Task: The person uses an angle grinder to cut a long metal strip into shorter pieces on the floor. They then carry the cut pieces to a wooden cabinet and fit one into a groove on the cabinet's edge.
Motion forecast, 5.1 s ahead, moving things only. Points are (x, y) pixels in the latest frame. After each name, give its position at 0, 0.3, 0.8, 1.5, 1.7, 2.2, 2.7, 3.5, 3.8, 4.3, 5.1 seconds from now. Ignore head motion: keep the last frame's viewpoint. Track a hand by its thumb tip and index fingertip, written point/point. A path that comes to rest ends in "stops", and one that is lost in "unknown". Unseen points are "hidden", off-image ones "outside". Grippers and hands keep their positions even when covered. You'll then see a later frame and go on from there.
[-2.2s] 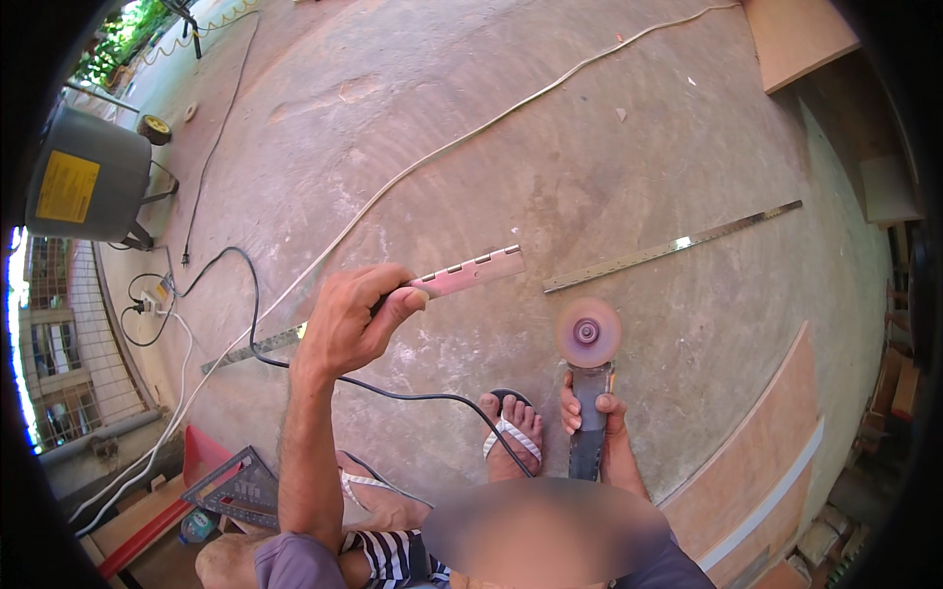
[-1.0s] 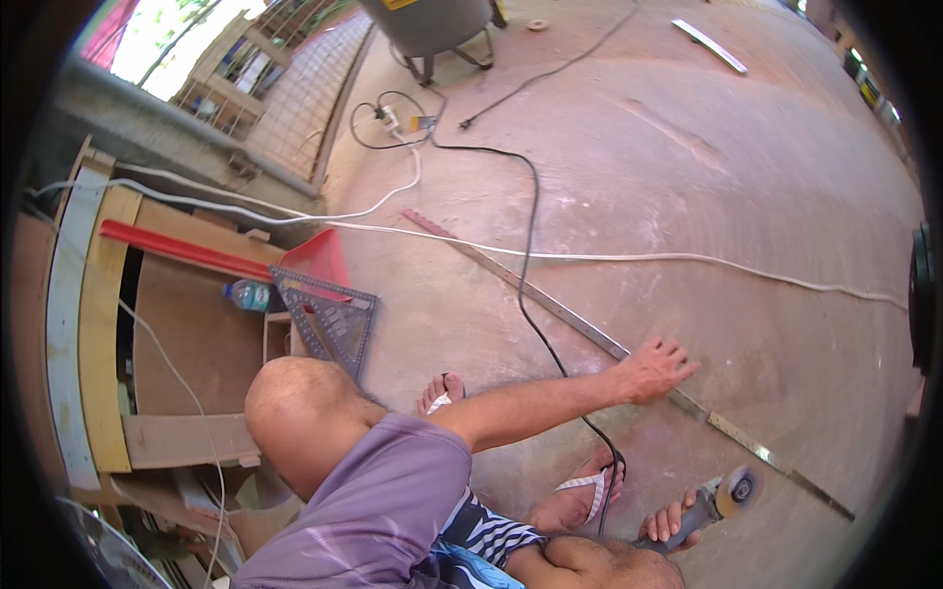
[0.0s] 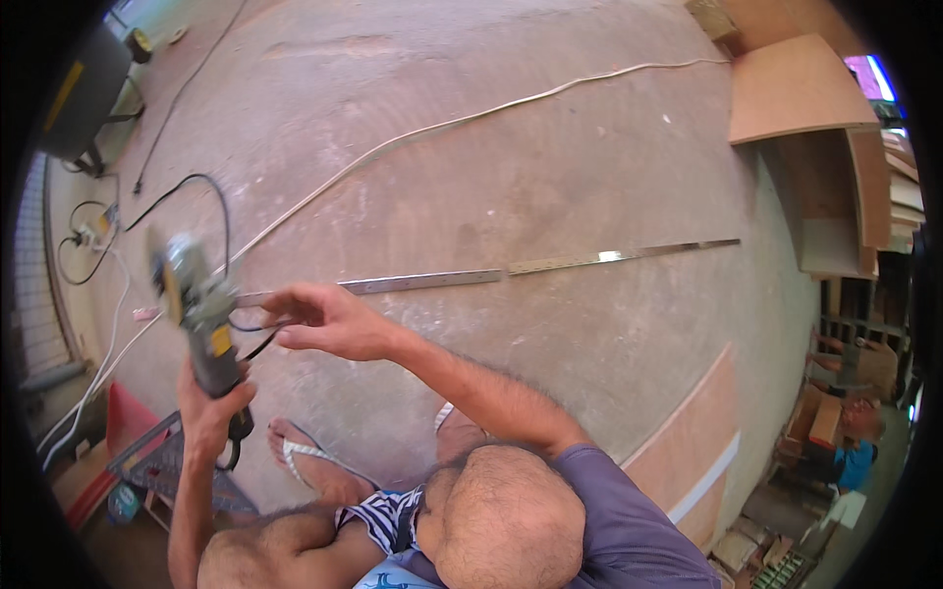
angle grinder: (211, 336) (191, 406) (223, 435) (168, 373) (156, 372) hidden hidden hidden hidden hidden hidden
long metal piano hinge strip: (346, 287) (320, 291) (283, 286) (313, 290) (336, 303) (409, 357) (489, 284) (491, 90) outside hidden (861, 108)
long metal piano hinge strip: (631, 255) (631, 255) (631, 255) (631, 255) (631, 255) (631, 255) (631, 255) (623, 259) (623, 209) (797, 108) (882, 342)
left hand: (249, 381)/(225, 341) (228, 419)/(204, 405) (253, 439)/(228, 445) (178, 353)/(174, 388) (162, 349)/(159, 390) (183, 363)/(144, 369) (452, 299)/(464, 270) (445, 94)/(436, 84) (276, 14)/(274, 8) unknown
right hand: (285, 336)/(273, 308) (383, 313)/(370, 287) (384, 295)/(375, 271) (421, 309)/(424, 301) (462, 337)/(470, 327) (525, 395)/(529, 381) (597, 311)/(601, 294) (598, 252)/(599, 259) (597, 188)/(602, 192) (813, 72)/(816, 84) (897, 340)/(891, 340)

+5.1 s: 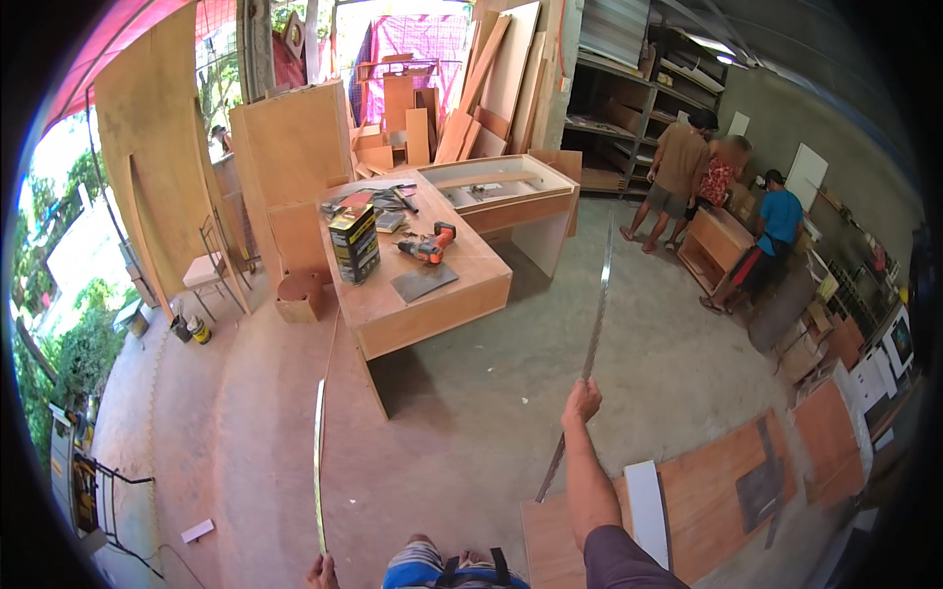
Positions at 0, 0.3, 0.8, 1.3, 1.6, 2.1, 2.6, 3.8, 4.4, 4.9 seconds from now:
long metal piano hinge strip: (320, 508) (343, 385) (357, 263) (413, 250) (456, 215) (503, 177) (495, 166) (476, 171) (469, 176) (469, 174)
long metal piano hinge strip: (588, 368) (557, 328) (479, 255) (434, 253) (454, 143) stops
left hand: (327, 560)/(317, 550) (347, 447)/(348, 449) (372, 320)/(364, 322) (461, 286)/(450, 295) (487, 236)/(479, 241) (499, 174)/(496, 178) (491, 163)/(488, 166) (464, 172)/(468, 168) stops
right hand: (581, 380)/(580, 381) (555, 331)/(554, 331) (489, 249)/(484, 249) (452, 252)/(449, 254) (470, 235)/(466, 241) (509, 171)/(502, 177) (505, 167)/(497, 169) (485, 172)/(483, 177) stops

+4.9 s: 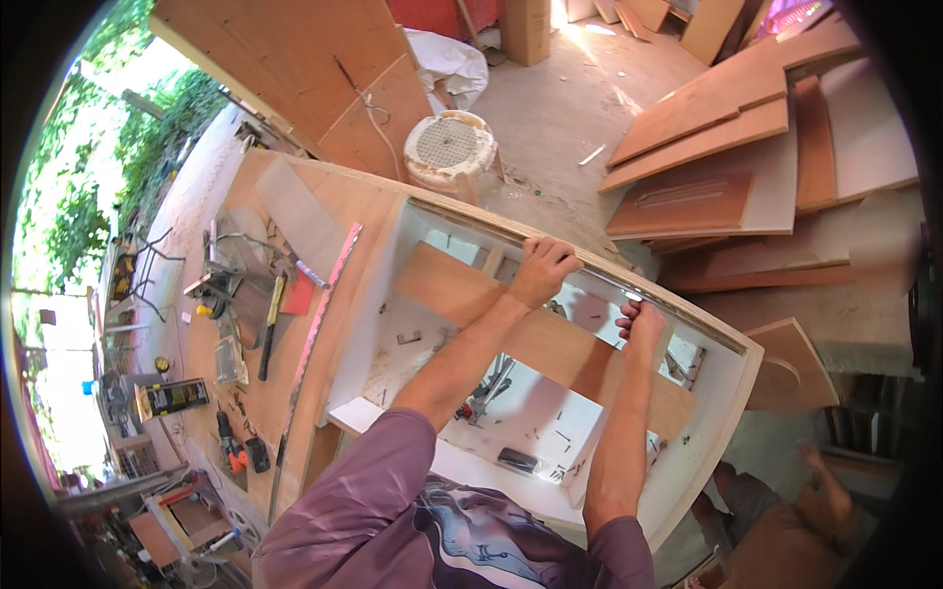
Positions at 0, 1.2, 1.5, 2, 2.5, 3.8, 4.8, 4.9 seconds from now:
narrow plywood plank: (548, 342) (548, 342) (548, 342) (548, 342) (548, 342) (548, 342) (568, 351) (570, 350)
left hand: (573, 269)/(578, 265) (563, 267)/(573, 266) (559, 266)/(568, 265) (557, 269)/(571, 268) (551, 260)/(564, 253) (556, 264)/(573, 249) (546, 266)/(562, 260) (547, 270)/(563, 259)
right hand: (644, 299)/(629, 302) (634, 294)/(614, 304) (731, 347)/(726, 346) (667, 320)/(660, 323) (663, 313)/(667, 324) (585, 349)/(591, 344) (573, 364)/(569, 355) (574, 363)/(571, 354)

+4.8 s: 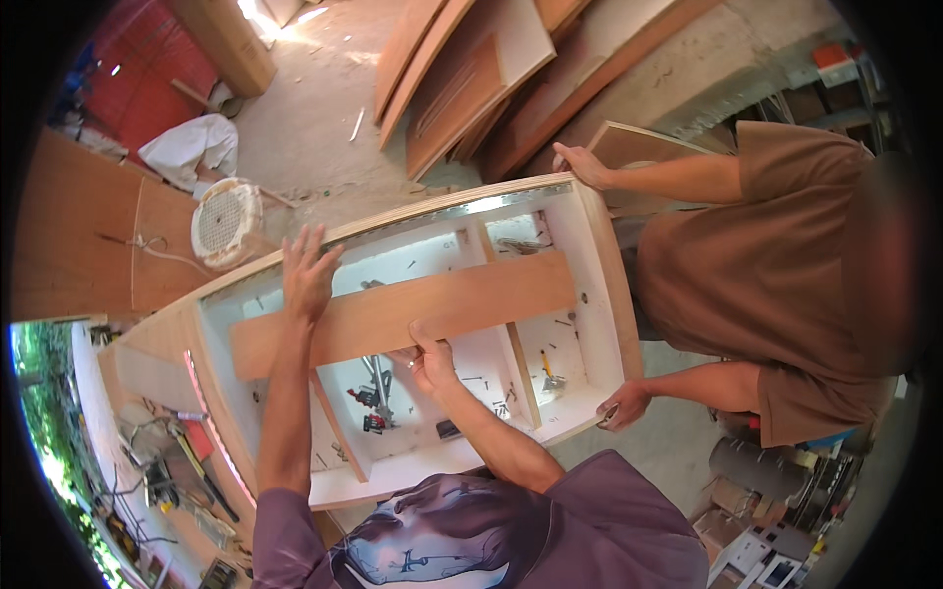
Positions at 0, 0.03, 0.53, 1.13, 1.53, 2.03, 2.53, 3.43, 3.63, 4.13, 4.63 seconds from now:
narrow plywood plank: (405, 314) (405, 312) (401, 253) (402, 255) (404, 254) (410, 251) (413, 252) (418, 245) (413, 246) (381, 256) (382, 272)
left hand: (332, 263)/(340, 247) (333, 266)/(338, 246) (342, 322)/(335, 243) (336, 317)/(339, 240) (338, 315)/(338, 240) (334, 317)/(334, 240) (334, 305)/(334, 243) (336, 312)/(337, 238) (336, 306)/(339, 238) (360, 300)/(352, 237) (357, 299)/(364, 253)
right hand: (418, 321)/(413, 315) (416, 320)/(412, 313) (415, 259)/(407, 255) (419, 255)/(412, 258) (421, 257)/(415, 259) (423, 256)/(418, 256) (477, 243)/(488, 235) (480, 232)/(493, 240) (476, 241)/(491, 245) (426, 257)/(396, 222) (422, 268)/(387, 259)

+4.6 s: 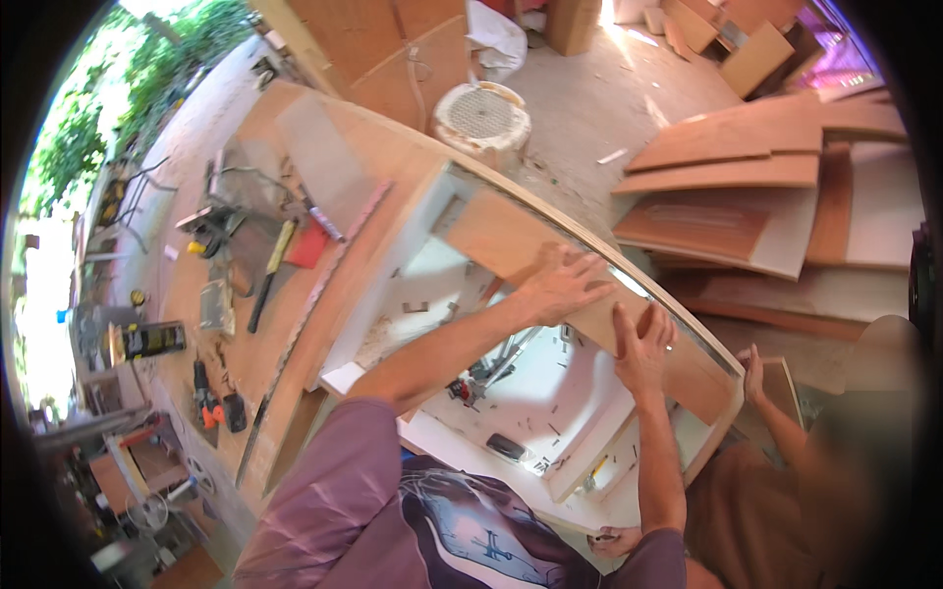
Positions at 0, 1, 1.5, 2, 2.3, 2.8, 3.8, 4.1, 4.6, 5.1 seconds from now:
long metal piano hinge strip: (607, 267) (608, 278) (604, 268) (603, 268) (601, 267) (622, 345) (603, 393) (539, 400) (451, 423) (389, 466)
narrow plywood plank: (597, 306) (552, 378) stops
left hand: (565, 304)/(609, 285) (492, 179)/(488, 183) (494, 178)/(494, 184) (485, 184)/(487, 190) (482, 186)/(485, 191) (449, 196)/(464, 196) (296, 278)/(308, 272) (237, 373)/(240, 362) (215, 452)/(212, 437) (221, 503)/(218, 494)
right hand: (627, 336)/(619, 308) (700, 338)/(696, 342) (699, 333)/(691, 334) (695, 339)/(690, 340) (692, 341)/(687, 340) (727, 435)/(728, 429) (734, 493)/(738, 487) (706, 474)/(715, 462) (632, 490)/(645, 479) (519, 524)/(525, 513)

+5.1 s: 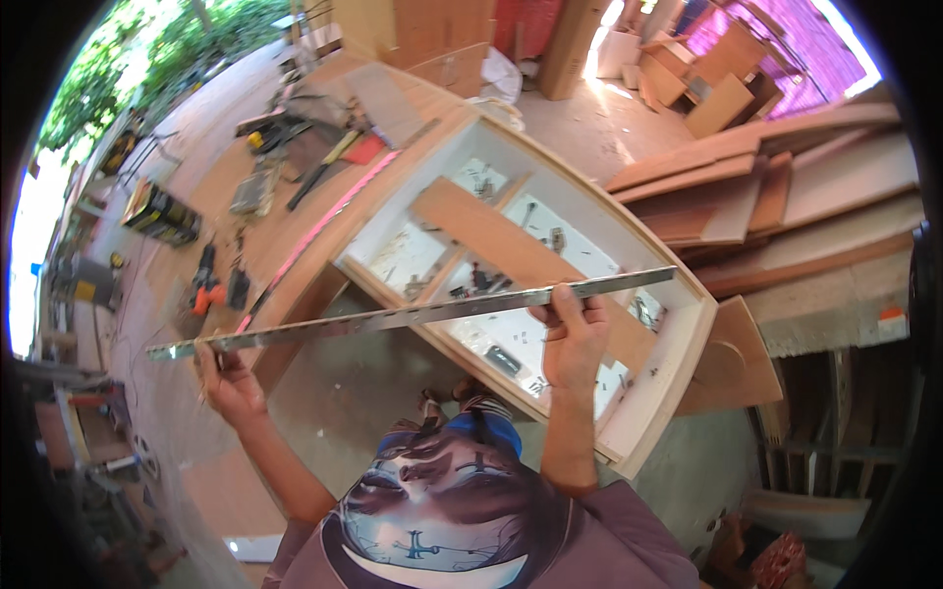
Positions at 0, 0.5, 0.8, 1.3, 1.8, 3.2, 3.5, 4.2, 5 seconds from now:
long metal piano hinge strip: (413, 315) (315, 350) (331, 340) (338, 323) (495, 265) (302, 376) (352, 296) (340, 236) (339, 241)
left hand: (200, 350)/(201, 339) (191, 390)/(183, 383) (204, 381)/(201, 376) (167, 421)/(176, 414) (217, 390)/(222, 407) (252, 409)/(239, 420) (251, 404)/(243, 417) (240, 382)/(236, 391) (347, 302)/(347, 297)
right hand: (563, 288)/(565, 280) (542, 290)/(537, 284) (549, 286)/(543, 286) (552, 259)/(540, 262) (606, 266)/(596, 265) (484, 218)/(485, 225) (457, 204)/(457, 201) (387, 195)/(394, 206) (525, 350)/(526, 354)

